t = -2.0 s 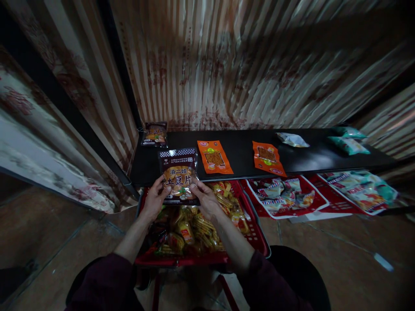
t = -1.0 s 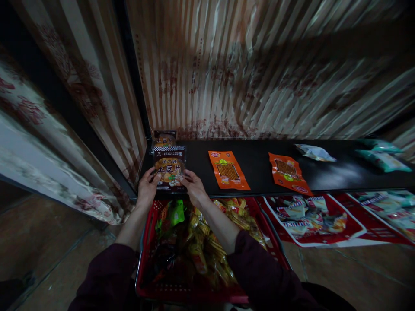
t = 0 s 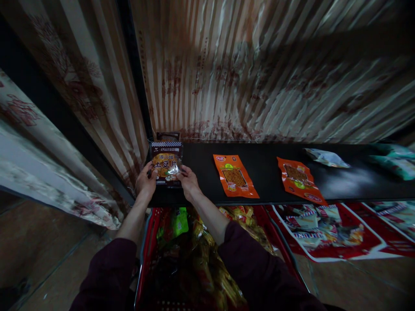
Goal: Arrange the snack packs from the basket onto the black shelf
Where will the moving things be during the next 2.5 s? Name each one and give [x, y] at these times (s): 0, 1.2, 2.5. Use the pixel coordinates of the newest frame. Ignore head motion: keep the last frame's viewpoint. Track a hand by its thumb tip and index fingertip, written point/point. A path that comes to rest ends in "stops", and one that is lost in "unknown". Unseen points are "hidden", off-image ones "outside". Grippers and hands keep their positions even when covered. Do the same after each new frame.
right hand: [176, 173]/[179, 166] [175, 168]/[177, 161] [177, 160]/[184, 153]

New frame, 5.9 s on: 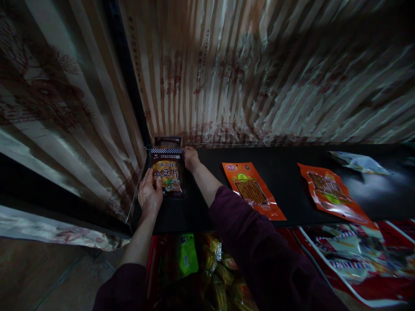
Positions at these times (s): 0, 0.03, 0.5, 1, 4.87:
left hand: [158, 178]/[153, 168] [158, 178]/[153, 168] [156, 178]/[151, 169] [154, 178]/[153, 171] [156, 166]/[144, 162]

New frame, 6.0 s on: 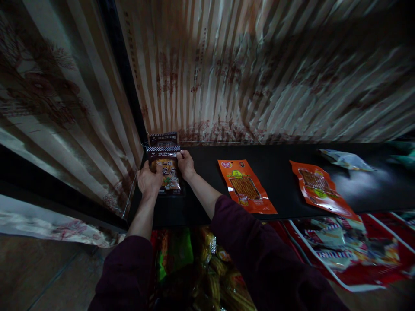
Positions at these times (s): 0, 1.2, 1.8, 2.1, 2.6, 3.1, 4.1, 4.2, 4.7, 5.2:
left hand: [159, 165]/[147, 161] [155, 164]/[143, 159] [156, 169]/[145, 163] [155, 168]/[145, 162] [155, 167]/[146, 162] [156, 169]/[145, 163] [156, 177]/[147, 168] [157, 178]/[147, 169] [188, 231]/[195, 219] outside/[209, 291]

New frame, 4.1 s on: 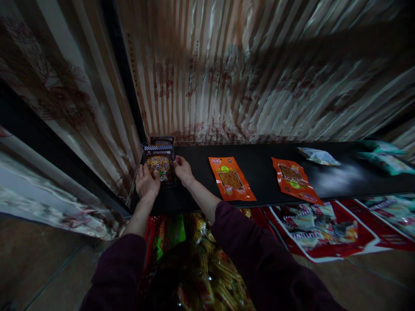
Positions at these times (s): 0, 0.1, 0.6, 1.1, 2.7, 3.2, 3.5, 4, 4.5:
dark purple potato slice snack pack: hidden hidden [169, 294] [169, 294] [181, 274] [183, 278] [187, 279] [191, 278] [194, 285]
left hand: [154, 172]/[146, 164] [155, 172]/[147, 165] [180, 210]/[186, 202] [191, 274]/[197, 260] [182, 285]/[183, 280] [207, 309]/[207, 291] [211, 308]/[215, 298] [182, 271]/[182, 258] unknown
right hand: [173, 162]/[174, 157] [174, 163]/[174, 157] [190, 191]/[184, 186] [204, 251]/[195, 246] [184, 265]/[186, 272] [198, 273]/[200, 266] [204, 284]/[204, 271] [207, 286]/[206, 269] [213, 288]/[210, 268]

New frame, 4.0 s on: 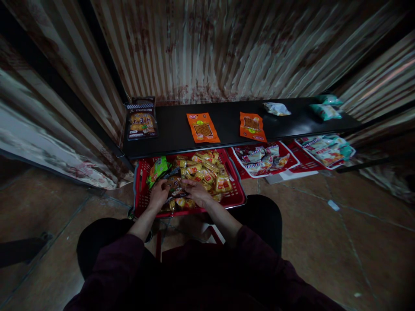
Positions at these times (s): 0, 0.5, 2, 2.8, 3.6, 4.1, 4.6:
dark purple potato slice snack pack: [172, 187] [174, 188] [182, 187] [189, 187] [180, 185] stops
right hand: [183, 189]/[182, 182] [186, 189]/[185, 181] [191, 181]/[193, 180] [200, 183]/[197, 180] [201, 189]/[198, 183] [199, 195]/[197, 182] [195, 193]/[192, 180]

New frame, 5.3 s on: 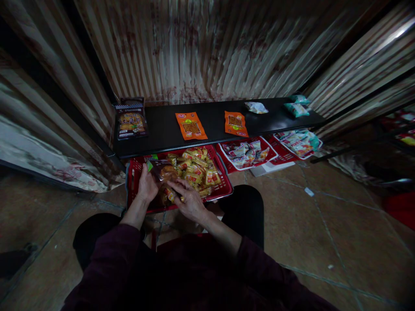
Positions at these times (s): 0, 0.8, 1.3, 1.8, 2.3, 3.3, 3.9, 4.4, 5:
dark purple potato slice snack pack: [165, 175] [162, 176] [166, 178] [168, 179] [173, 174] [178, 168] [172, 162] stops
left hand: [145, 162]/[161, 163] [149, 162]/[158, 162] [151, 164]/[159, 161] [154, 165]/[160, 162] [164, 173]/[164, 168] [172, 183]/[170, 164] [166, 177]/[163, 160] stops
right hand: [176, 195]/[167, 182] [171, 207]/[158, 190] [184, 169]/[182, 166] [179, 171]/[182, 170] [184, 166]/[188, 166] [189, 159]/[193, 159] [186, 171]/[187, 169] [185, 172]/[189, 158] [187, 176]/[178, 162]

